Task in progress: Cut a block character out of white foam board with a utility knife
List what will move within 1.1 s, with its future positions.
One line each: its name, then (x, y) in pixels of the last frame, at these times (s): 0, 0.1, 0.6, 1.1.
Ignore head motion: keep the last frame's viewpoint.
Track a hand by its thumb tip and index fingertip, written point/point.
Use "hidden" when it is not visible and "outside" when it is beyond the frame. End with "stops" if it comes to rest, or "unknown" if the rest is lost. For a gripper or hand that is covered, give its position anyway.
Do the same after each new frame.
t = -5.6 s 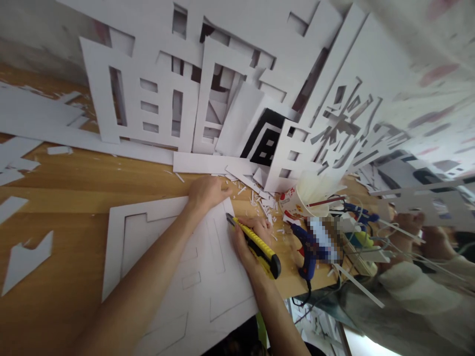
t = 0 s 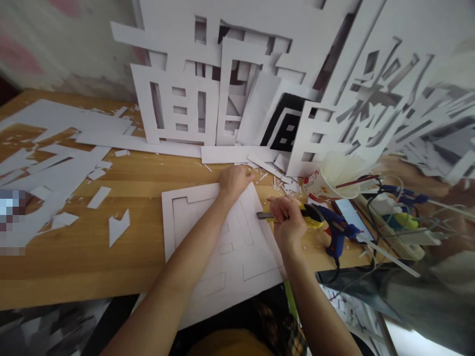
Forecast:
yellow and black utility knife: (295, 216) (296, 218) (299, 230) (304, 239)
right hand: (279, 198)/(288, 217) (281, 200)/(289, 220) (285, 212)/(293, 234) (290, 222)/(300, 247)

